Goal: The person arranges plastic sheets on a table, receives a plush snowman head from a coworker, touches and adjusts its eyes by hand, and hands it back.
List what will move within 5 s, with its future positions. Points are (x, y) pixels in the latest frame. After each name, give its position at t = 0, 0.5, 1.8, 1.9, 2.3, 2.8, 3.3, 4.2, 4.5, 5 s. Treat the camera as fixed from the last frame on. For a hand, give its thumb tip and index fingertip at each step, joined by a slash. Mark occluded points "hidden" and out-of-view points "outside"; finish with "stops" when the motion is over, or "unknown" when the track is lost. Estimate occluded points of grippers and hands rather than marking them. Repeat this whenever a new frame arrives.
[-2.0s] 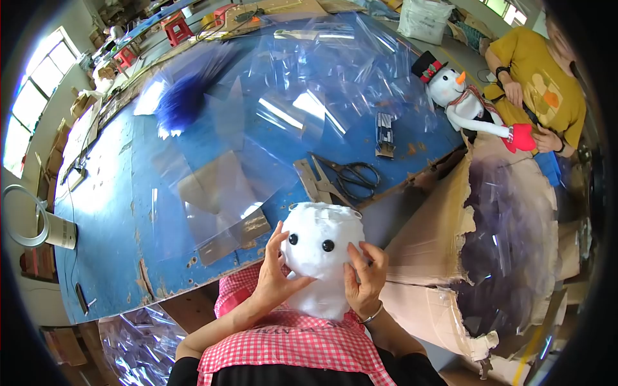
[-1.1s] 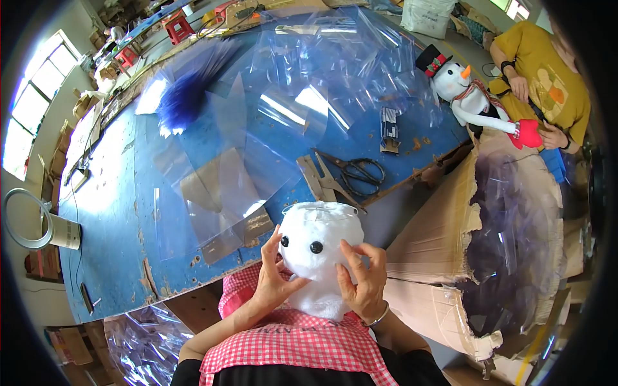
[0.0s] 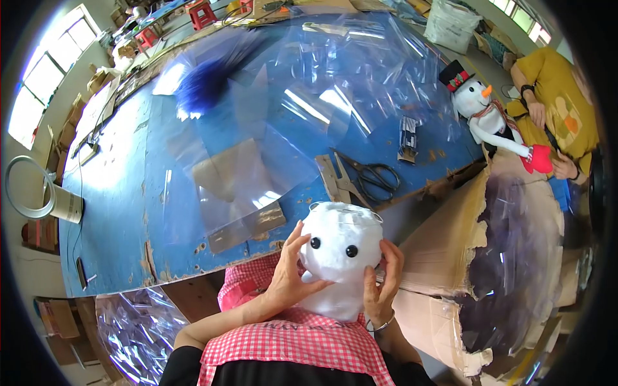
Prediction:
white plush snowman head with black eyes: (340, 256) (345, 255) (342, 254) (342, 254) (341, 254) (338, 243) (337, 242) (338, 240) (338, 240) (334, 236)
left hand: (331, 283)/(307, 234) (332, 260)/(310, 213) (335, 274)/(306, 216) (334, 275)/(305, 216) (330, 271)/(306, 216) (320, 246)/(305, 207) (328, 253)/(300, 206) (341, 266)/(288, 207) (339, 266)/(287, 206) (326, 255)/(294, 200)
right hand: (365, 267)/(381, 243) (379, 265)/(390, 238) (368, 282)/(392, 238) (367, 282)/(391, 237) (365, 283)/(391, 236) (369, 251)/(387, 219) (348, 249)/(381, 214) unknown

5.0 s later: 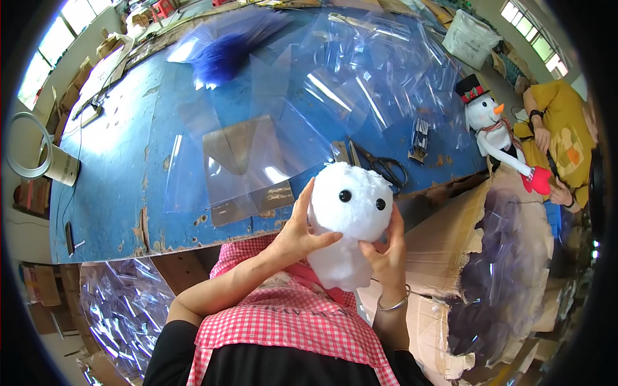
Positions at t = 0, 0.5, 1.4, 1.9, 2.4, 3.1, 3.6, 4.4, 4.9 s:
left hand: (339, 238)/(312, 179) (336, 239)/(315, 181) (334, 229)/(307, 191) (333, 231)/(306, 193) (336, 233)/(308, 192) (332, 232)/(306, 194) (334, 235)/(309, 192) (331, 228)/(305, 187) (334, 232)/(308, 189)
right hand: (360, 240)/(390, 201) (373, 242)/(391, 202) (364, 234)/(386, 211) (365, 235)/(385, 212) (367, 237)/(385, 213) (373, 230)/(385, 214) (375, 232)/(386, 216) (377, 246)/(377, 226) (378, 250)/(378, 227)

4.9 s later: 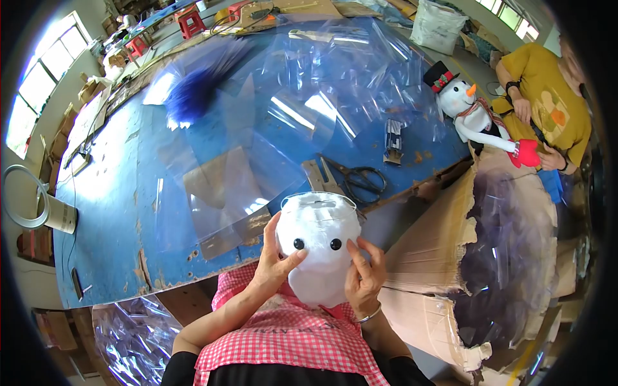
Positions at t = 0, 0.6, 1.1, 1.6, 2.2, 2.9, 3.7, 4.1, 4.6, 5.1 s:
white plush snowman head with black eyes: (319, 245) (321, 246) (323, 245) (324, 246) (318, 249) (327, 246) (313, 228) (306, 225) stops
left hand: (307, 252)/(280, 214) (312, 253)/(283, 213) (317, 258)/(285, 214) (321, 264)/(287, 216) (313, 276)/(283, 221) (314, 277)/(286, 219) (300, 257)/(289, 213) (296, 233)/(287, 204) (300, 224)/(293, 199) (300, 221)/(294, 199)
right hand: (358, 262)/(351, 241) (358, 261)/(357, 244) (347, 255)/(350, 246) (365, 270)/(361, 265) (357, 248)/(359, 237) (367, 238)/(372, 230) (453, 112)/(456, 97) (456, 102)/(453, 89) stops

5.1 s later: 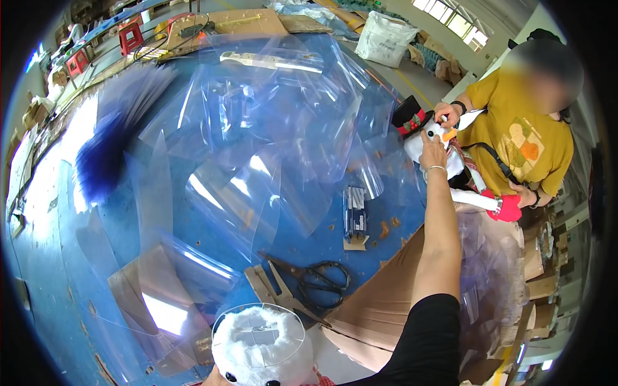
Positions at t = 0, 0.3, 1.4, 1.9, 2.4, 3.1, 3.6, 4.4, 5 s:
white plush snowman head with black eyes: (263, 350) (263, 350) outside outside outside (275, 383) (277, 378) (278, 380) (279, 385)
left hand: (257, 354)/(241, 312) (249, 365)/(237, 324) outside/(262, 371) outside/(261, 379) outside/(262, 371) outside/(261, 373) outside/(264, 373) outside/(262, 372) outside/(255, 366)
right hand: (427, 152)/(423, 130) (427, 160)/(428, 136) outside outside outside (352, 380)/(349, 379) outside unknown

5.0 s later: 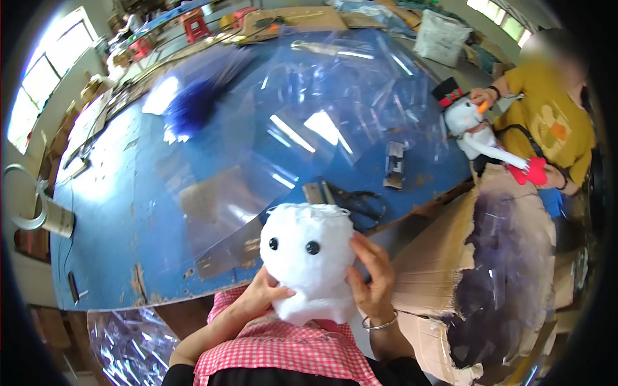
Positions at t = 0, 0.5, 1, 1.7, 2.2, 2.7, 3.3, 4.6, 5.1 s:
white plush snowman head with black eyes: (308, 260) (309, 256) (300, 255) (296, 260) (293, 260) (292, 258) (294, 260) (299, 245) (304, 246)
left hand: (294, 295)/(291, 259) (299, 290)/(285, 247) (295, 287)/(273, 247) (292, 291)/(275, 253) (283, 294)/(280, 255) (282, 290)/(287, 258) (284, 292)/(287, 259) (292, 294)/(288, 256) (296, 299)/(283, 253)
right hand: (346, 268)/(352, 242) (341, 275)/(346, 252) (331, 268)/(338, 243) (327, 271)/(330, 250) (349, 273)/(348, 253) (347, 266)/(334, 249) (347, 263)/(334, 247) (360, 260)/(350, 239) (360, 256)/(349, 240)

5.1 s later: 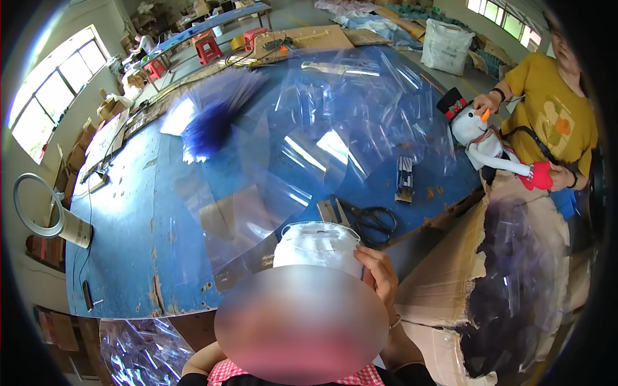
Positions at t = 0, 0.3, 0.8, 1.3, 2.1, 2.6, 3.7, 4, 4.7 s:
white plush snowman head with black eyes: (317, 259) (316, 264) (313, 266) (314, 273) (312, 263) (328, 272) (299, 243) (307, 259) (321, 259)
left hand: (308, 309)/(297, 266) (307, 307)/(294, 265) (307, 302)/(287, 261) (309, 302)/(284, 263) (306, 297)/(262, 247) (324, 302)/(284, 247) (298, 285)/(248, 231) (305, 293)/(256, 238) (312, 302)/(275, 242)
right hand: (369, 267)/(358, 252) (366, 265)/(354, 251) (356, 264)/(350, 248) (348, 270)/(348, 258) (345, 261)/(352, 240) (343, 252)/(337, 240) (348, 281)/(345, 267) (359, 262)/(356, 250) (422, 220)/(421, 205)

